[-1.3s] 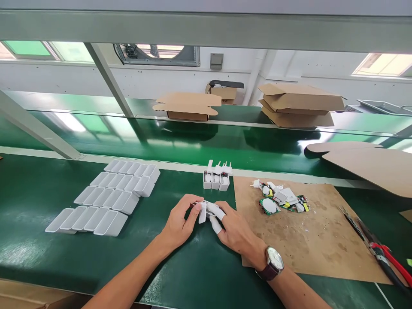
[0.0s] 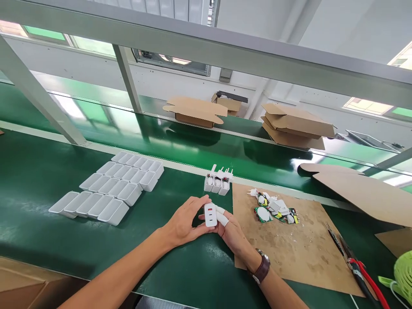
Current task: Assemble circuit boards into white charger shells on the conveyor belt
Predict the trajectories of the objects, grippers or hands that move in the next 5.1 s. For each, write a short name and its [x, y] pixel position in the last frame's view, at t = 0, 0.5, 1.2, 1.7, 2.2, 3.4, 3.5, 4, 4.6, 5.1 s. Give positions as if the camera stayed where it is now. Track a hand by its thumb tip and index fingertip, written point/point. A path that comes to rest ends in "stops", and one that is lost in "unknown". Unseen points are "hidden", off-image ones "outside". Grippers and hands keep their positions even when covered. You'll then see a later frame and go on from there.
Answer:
white charger with plug cap: [210, 215] [202, 204] [201, 181] stops
white charger shell: [149, 180] [149, 180] [149, 180] [156, 181] [197, 206] [196, 208] [196, 210] [196, 209] [198, 204] [201, 208]
circuit board with plug cap: [263, 214] [263, 214] [263, 214] [263, 214] [264, 212] [222, 212] [221, 213] [221, 212] [220, 209] [213, 213]
left hand: [211, 224]/[211, 197] [201, 211]/[199, 187] [195, 187]/[191, 167] [161, 184]/[158, 188] [203, 211]/[194, 213] [202, 222]/[197, 210] [202, 222]/[198, 211] [200, 227]/[202, 191] [197, 213]/[200, 188] [201, 214]/[206, 193]
right hand: [213, 210]/[202, 205] [217, 212]/[211, 200] [210, 225]/[202, 215] [205, 226]/[199, 218] [257, 218]/[254, 208] [229, 219]/[222, 198] [230, 219]/[224, 196] [228, 217]/[221, 202] [222, 216]/[220, 200] [220, 224]/[219, 212]

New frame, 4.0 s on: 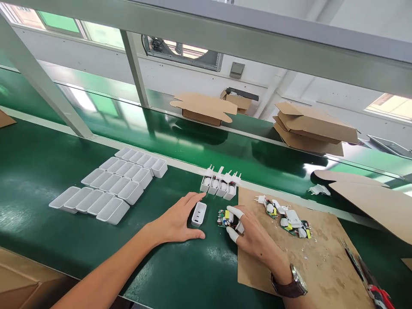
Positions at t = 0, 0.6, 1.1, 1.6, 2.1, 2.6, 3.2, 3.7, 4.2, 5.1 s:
white charger shell: [199, 214] [201, 209] [205, 215] [204, 217] [205, 219] [206, 218] [206, 218] [207, 218] [206, 219] [207, 224]
circuit board with plug cap: [226, 219] [226, 218] [217, 223] [215, 222] [214, 222] [213, 220] [214, 220] [215, 219] [213, 221] [209, 223]
left hand: [202, 233]/[206, 195] [200, 218]/[204, 192] [204, 220]/[210, 199] [204, 222]/[211, 201] [205, 223]/[213, 202] [205, 224]/[212, 202] [205, 222]/[213, 202] [206, 223]/[213, 201] [205, 222]/[213, 202] [202, 234]/[214, 203]
right hand: [233, 225]/[226, 208] [228, 225]/[226, 208] [225, 235]/[225, 224] [223, 236]/[222, 224] [222, 235]/[221, 223] [221, 234]/[220, 220] [221, 234]/[220, 220] [222, 234]/[221, 220] [221, 236]/[221, 223] [248, 194]/[249, 179]

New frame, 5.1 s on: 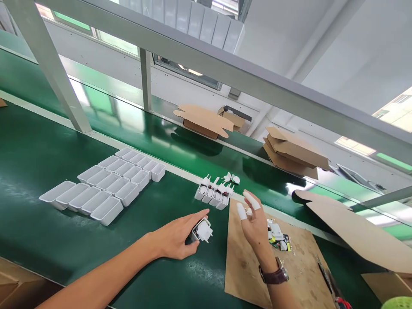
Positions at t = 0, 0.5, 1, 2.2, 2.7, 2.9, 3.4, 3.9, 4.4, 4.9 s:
white charger shell: [200, 231] [199, 225] [197, 222] [203, 226] [207, 227] [206, 224] [204, 224] [207, 226] [203, 223] [183, 192]
circuit board with plug cap: [203, 230] [200, 224] [200, 222] [201, 223] [204, 224] [204, 222] [202, 223] [209, 219] [208, 218] [184, 188]
circuit board with plug cap: [232, 179] [226, 176] [273, 216] [271, 235] stops
left hand: [194, 241]/[209, 210] [189, 231]/[206, 209] [200, 230]/[206, 203] [202, 243]/[194, 192] [202, 235]/[203, 198] [197, 226]/[202, 197] [195, 225]/[201, 197] [202, 234]/[206, 205] [200, 231]/[205, 204] [185, 196]/[184, 179]
right hand: [240, 205]/[242, 191] [223, 173]/[225, 169] [266, 213]/[266, 201] [207, 233]/[201, 221] [206, 234]/[200, 222] [205, 232]/[200, 221] [203, 232]/[201, 220] [213, 221]/[203, 216] [214, 221]/[205, 212] [204, 231]/[198, 222]

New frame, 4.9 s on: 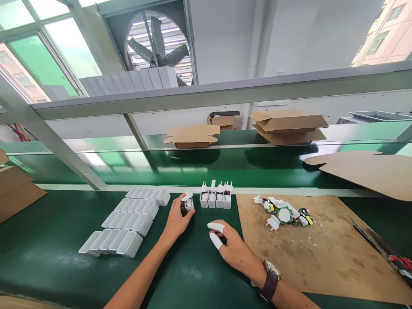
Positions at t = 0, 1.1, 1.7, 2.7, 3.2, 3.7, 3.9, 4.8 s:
white charger shell: [188, 206] [197, 198] stops
circuit board with plug cap: [188, 203] [197, 195] stops
white charger shell: [164, 197] [199, 215] [206, 220] [203, 223] [204, 222] [212, 240] [211, 243] [203, 224]
circuit board with plug cap: [283, 215] [283, 215] [279, 219] [213, 233] [215, 231] [220, 218] [221, 215] [213, 223]
left hand: [191, 209]/[186, 194] [199, 219]/[195, 223] [203, 229]/[203, 230] [204, 234]/[201, 206] [201, 232]/[198, 204] [213, 262]/[214, 225] [212, 255]/[211, 231] [202, 229]/[204, 213]
right hand: [214, 234]/[206, 228] [215, 240]/[206, 229] [276, 219]/[265, 206] [219, 246]/[209, 223] [226, 234]/[215, 221] [228, 223]/[221, 209] [229, 220]/[223, 206] [225, 233]/[214, 216]

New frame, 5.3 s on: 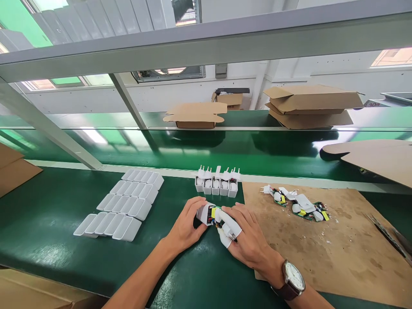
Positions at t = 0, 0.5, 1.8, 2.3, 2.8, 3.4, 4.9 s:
circuit board with plug cap: [216, 215] [216, 215] [216, 221] [209, 217] [207, 216] [208, 215] [213, 208]
left hand: [203, 218]/[207, 203] [204, 219]/[208, 204] [211, 228]/[214, 207] [208, 221]/[206, 197] [217, 236]/[199, 192] [210, 223]/[203, 195] [209, 221]/[207, 198]
right hand: [231, 227]/[221, 209] [229, 226]/[220, 208] [220, 234]/[215, 211] [222, 228]/[209, 213] [221, 227]/[209, 219] [221, 228]/[208, 214] [226, 214]/[216, 210]

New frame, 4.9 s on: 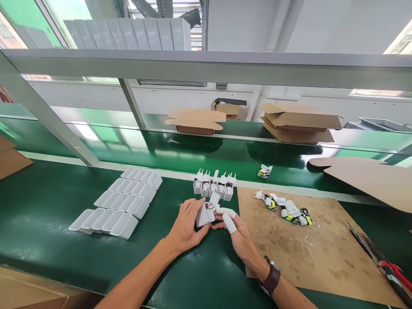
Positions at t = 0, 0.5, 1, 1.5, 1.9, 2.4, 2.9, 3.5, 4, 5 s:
white charger with plug cap: [205, 189] [205, 189] [205, 189] [205, 189] [205, 189] [205, 189] [213, 166] [207, 162] stops
white charger shell: [198, 186] [198, 186] [198, 186] [198, 186] [198, 186] [196, 187] [206, 165] [200, 161] stops
circuit board with plug cap: [198, 183] [198, 183] [198, 183] [198, 183] [198, 183] [196, 184] [206, 162] [201, 157] stops
white charger shell: [205, 215] [184, 186] [188, 186] [180, 186] [180, 186] [180, 186] [180, 186] [180, 186] [180, 186] [192, 200]
circuit board with plug cap: [211, 209] [184, 184] [187, 183] [180, 182] [180, 182] [180, 182] [180, 182] [180, 182] [180, 183] [194, 197]
circuit board with plug cap: [265, 172] [265, 172] [265, 172] [238, 169] [275, 185] [286, 201] [286, 201] [286, 201] [285, 204] [208, 215]
row of white chargers: [221, 190] [221, 190] [221, 190] [221, 190] [221, 190] [221, 190] [226, 166] [217, 162] stops
left hand: [205, 222]/[205, 199] [189, 190]/[180, 174] [190, 190]/[180, 176] [185, 191]/[181, 176] [198, 198]/[194, 180] [201, 196]/[193, 179] [212, 172]/[205, 159] [213, 170]/[208, 156] [189, 185]/[174, 167] [196, 208]/[195, 183]
right hand: [223, 214]/[214, 210] [215, 225]/[208, 218] [248, 187]/[246, 175] [233, 170]/[236, 166] [275, 193]/[271, 180] [239, 207]/[239, 192] [235, 178]/[232, 167] [243, 171]/[242, 160] [283, 205]/[282, 196] [218, 224]/[212, 199]

